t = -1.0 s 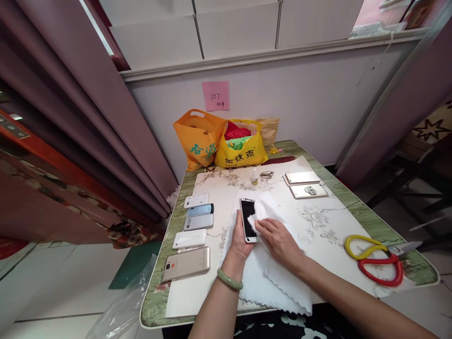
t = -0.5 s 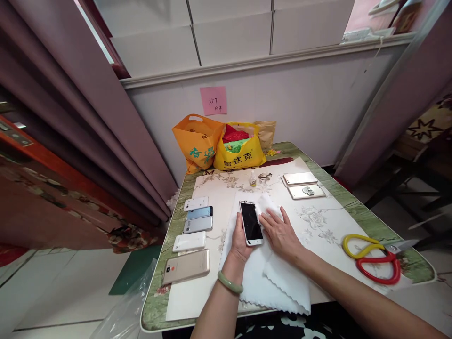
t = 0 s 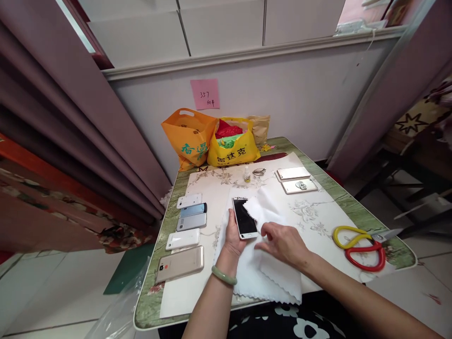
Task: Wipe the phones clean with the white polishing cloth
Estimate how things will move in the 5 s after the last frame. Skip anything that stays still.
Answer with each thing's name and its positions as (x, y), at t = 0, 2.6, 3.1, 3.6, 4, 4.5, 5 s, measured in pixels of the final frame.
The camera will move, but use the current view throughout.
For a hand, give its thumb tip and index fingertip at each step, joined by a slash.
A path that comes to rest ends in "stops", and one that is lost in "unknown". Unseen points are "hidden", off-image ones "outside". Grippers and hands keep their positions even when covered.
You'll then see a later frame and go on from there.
white polishing cloth: (275, 249) (273, 249) (273, 248) (279, 255) (289, 251) (276, 254) (277, 255)
left hand: (233, 208)/(247, 206) (237, 211)/(242, 203) (236, 212)/(244, 206) (235, 211)/(242, 204) (232, 209)/(243, 204) (237, 212)/(248, 206) (230, 214)/(236, 206)
right hand: (259, 245)/(266, 237) (235, 225)/(235, 202) (237, 229)/(238, 204) (237, 241)/(235, 211) (268, 200)/(265, 197) (258, 201)/(254, 208) (235, 232)/(229, 214)

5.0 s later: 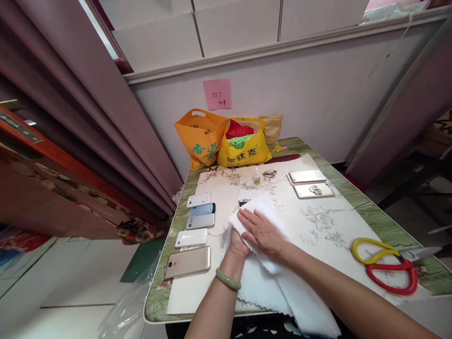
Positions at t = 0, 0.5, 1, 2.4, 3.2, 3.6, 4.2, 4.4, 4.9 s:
white smartphone with black screen: (246, 219) (247, 221) (248, 222) (253, 224) (252, 228) (256, 235) (263, 224) stops
left hand: (238, 217)/(244, 208) (242, 216)/(248, 208) (242, 214)/(249, 207) (246, 214)/(258, 212) (245, 216)/(257, 215) (251, 217)/(262, 218) (260, 218)/(265, 213) (258, 217)/(262, 213) (258, 217)/(259, 217)
right hand: (242, 235)/(237, 216) (246, 232)/(242, 212) (246, 235)/(241, 214) (262, 206)/(255, 200) (260, 205)/(258, 206) (257, 205)/(256, 208) (266, 199)/(264, 202) (266, 199)/(262, 204) (277, 196)/(267, 203)

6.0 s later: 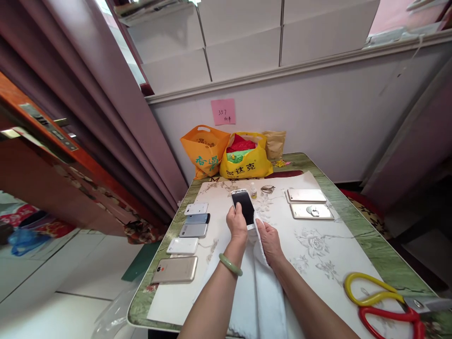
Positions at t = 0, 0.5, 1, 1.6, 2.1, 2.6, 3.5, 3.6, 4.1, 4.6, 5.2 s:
white smartphone with black screen: (244, 208) (237, 210) (240, 233) (236, 245) (244, 236) (247, 237) (241, 216) (238, 217) (238, 235) (236, 235) (231, 238)
white polishing cloth: (267, 282) (265, 282) (267, 287) (261, 287) (264, 293) (263, 286) (263, 277) (262, 275) (265, 266) (249, 276) (246, 280)
left hand: (238, 203)/(239, 214) (232, 210)/(238, 213) (219, 215)/(218, 213) (249, 235)/(235, 241) (247, 219)/(243, 231) (246, 221)/(242, 232) (233, 211)/(246, 209) (230, 212)/(241, 209) (231, 230)/(242, 225) (232, 232)/(238, 225) (227, 231)/(241, 230)
right hand: (257, 220)/(251, 225) (254, 224)/(249, 224) (258, 223)/(253, 222) (254, 227)/(250, 224) (258, 223)/(254, 221) (268, 219)/(257, 220) (251, 228)/(247, 229) (254, 226)/(250, 226) (287, 208)/(283, 202) (225, 262)/(227, 232) unknown

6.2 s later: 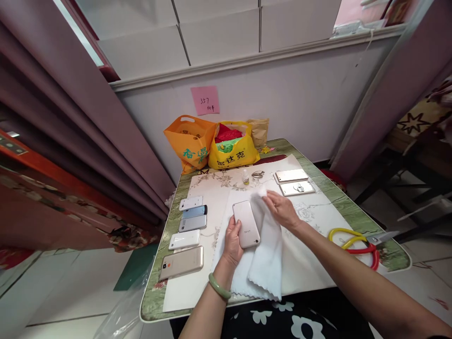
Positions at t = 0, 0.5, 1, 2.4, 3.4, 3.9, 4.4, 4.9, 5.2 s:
white smartphone with black screen: (246, 224) (232, 213) (240, 206) (295, 184) (292, 185) (293, 186) (289, 165) (286, 171) (285, 173)
left hand: (242, 221)/(239, 213) (228, 215)/(230, 211) (228, 211)/(237, 203) (227, 211)/(241, 202) (227, 212)/(240, 203) (228, 212)/(241, 203) (229, 212)/(241, 204) (232, 213)/(242, 205) (233, 214)/(242, 206)
right hand: (265, 197)/(259, 198) (260, 228)/(251, 229) (249, 214)/(250, 208) (307, 179)/(311, 181) (298, 195)/(290, 178) (300, 195)/(290, 183) (296, 176)/(287, 163) unknown

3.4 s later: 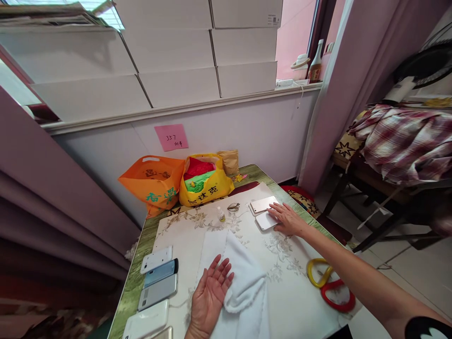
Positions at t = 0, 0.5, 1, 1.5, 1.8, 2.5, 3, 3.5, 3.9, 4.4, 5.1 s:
white smartphone with black screen: (269, 220) (270, 223) (263, 200) (262, 204) (261, 207) (280, 234) (279, 234) (285, 237) stops
gold smartphone: (162, 334) (162, 334) (162, 334) (162, 334) (162, 334) (162, 334) (162, 334) (162, 334) (162, 334) outside outside
left hand: (204, 271)/(218, 257) (206, 271)/(219, 256) (207, 270)/(220, 257) (210, 271)/(221, 258) (211, 272)/(221, 259) (214, 270)/(221, 257) (215, 269)/(222, 259) (210, 275)/(223, 267) (165, 317)/(165, 311) outside outside
right hand: (276, 229)/(267, 212) (279, 230)/(267, 217) (272, 209)/(261, 196) unknown

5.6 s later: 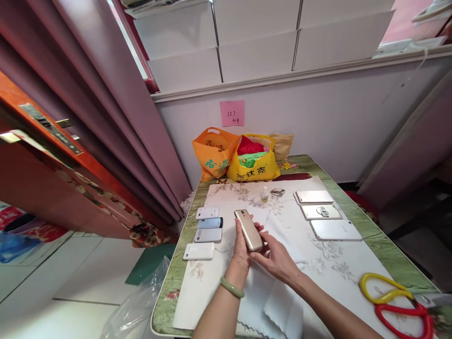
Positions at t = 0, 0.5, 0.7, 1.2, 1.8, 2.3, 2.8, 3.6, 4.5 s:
gold smartphone: (249, 230) (244, 231) (247, 231) (249, 232) (253, 234) stops
small clear spray bottle: (265, 195) (265, 195) (265, 195) (269, 198) (264, 235) (267, 232) (270, 231) (269, 257) (270, 261)
left hand: (239, 221)/(252, 219) (234, 223)/(249, 216) (237, 222)/(250, 216) (239, 221)/(255, 218) (243, 221)/(259, 220) (245, 222)/(260, 221) (247, 224)/(261, 224) stops
right hand: (253, 251)/(255, 236) (270, 261)/(267, 260) (268, 216)/(266, 214) (267, 204)/(267, 195) (263, 239)/(259, 220) (266, 237)/(263, 221) (269, 235)/(267, 220) (268, 263)/(263, 242) (271, 268)/(265, 248)

